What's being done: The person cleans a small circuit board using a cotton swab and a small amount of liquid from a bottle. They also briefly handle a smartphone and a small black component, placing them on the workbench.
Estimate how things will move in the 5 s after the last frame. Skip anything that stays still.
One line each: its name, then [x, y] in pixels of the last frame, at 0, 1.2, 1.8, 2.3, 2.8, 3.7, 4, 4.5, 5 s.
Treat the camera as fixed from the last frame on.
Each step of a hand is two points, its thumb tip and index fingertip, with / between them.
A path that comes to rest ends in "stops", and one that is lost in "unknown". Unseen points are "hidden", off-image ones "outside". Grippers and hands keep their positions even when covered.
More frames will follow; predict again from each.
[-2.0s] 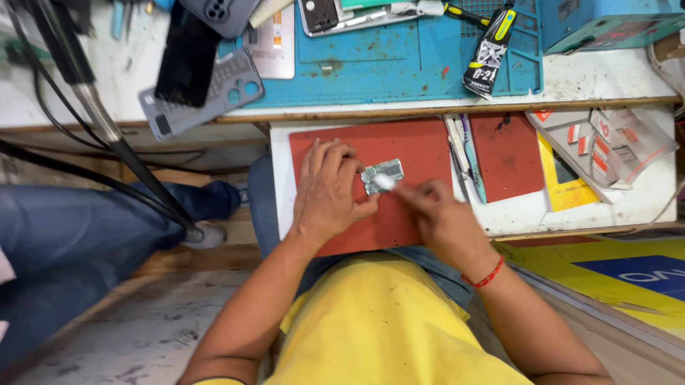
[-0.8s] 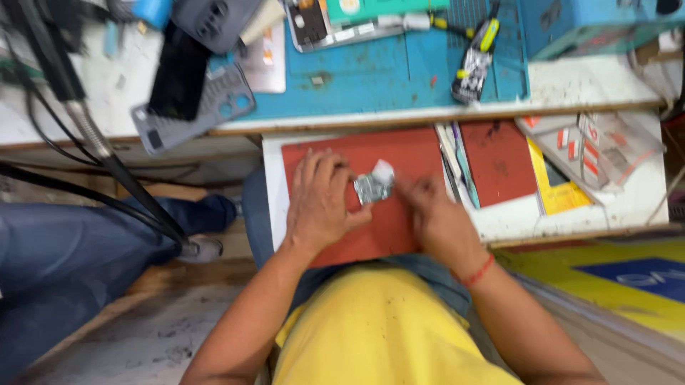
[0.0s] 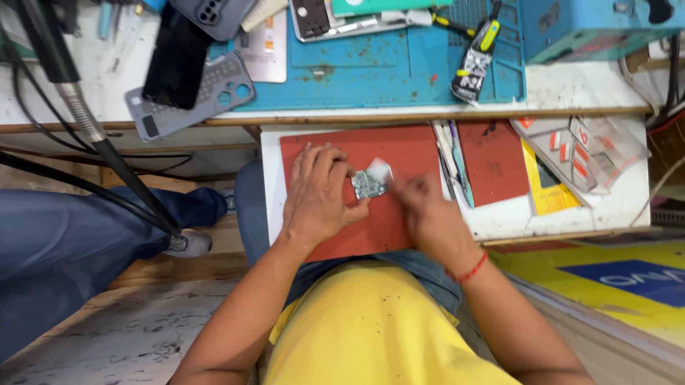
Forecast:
white-tipped cleaning brush: [385, 176] [383, 175] [378, 184] [390, 174] [400, 164] [388, 187] [404, 167] [398, 169] [389, 183]
small green circuit board: [371, 182] [373, 179] [378, 178] [378, 179] [381, 178] [386, 179] [380, 180] stops

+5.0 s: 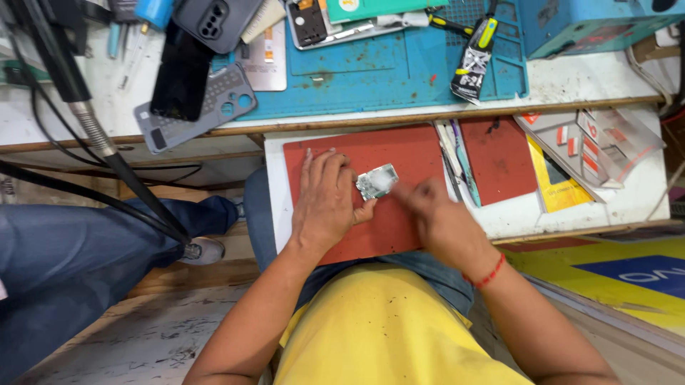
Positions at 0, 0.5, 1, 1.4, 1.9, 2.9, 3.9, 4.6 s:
white-tipped cleaning brush: [387, 185] [379, 192] [375, 194] [394, 166] [386, 185] [383, 186] [383, 175] [376, 195]
right hand: [423, 211]/[396, 186] [419, 213]/[391, 186] [416, 214]/[389, 186] [414, 206]/[390, 177] [409, 207]/[391, 184] [416, 217]/[388, 188] [410, 209]/[382, 183] [416, 211]/[384, 185]

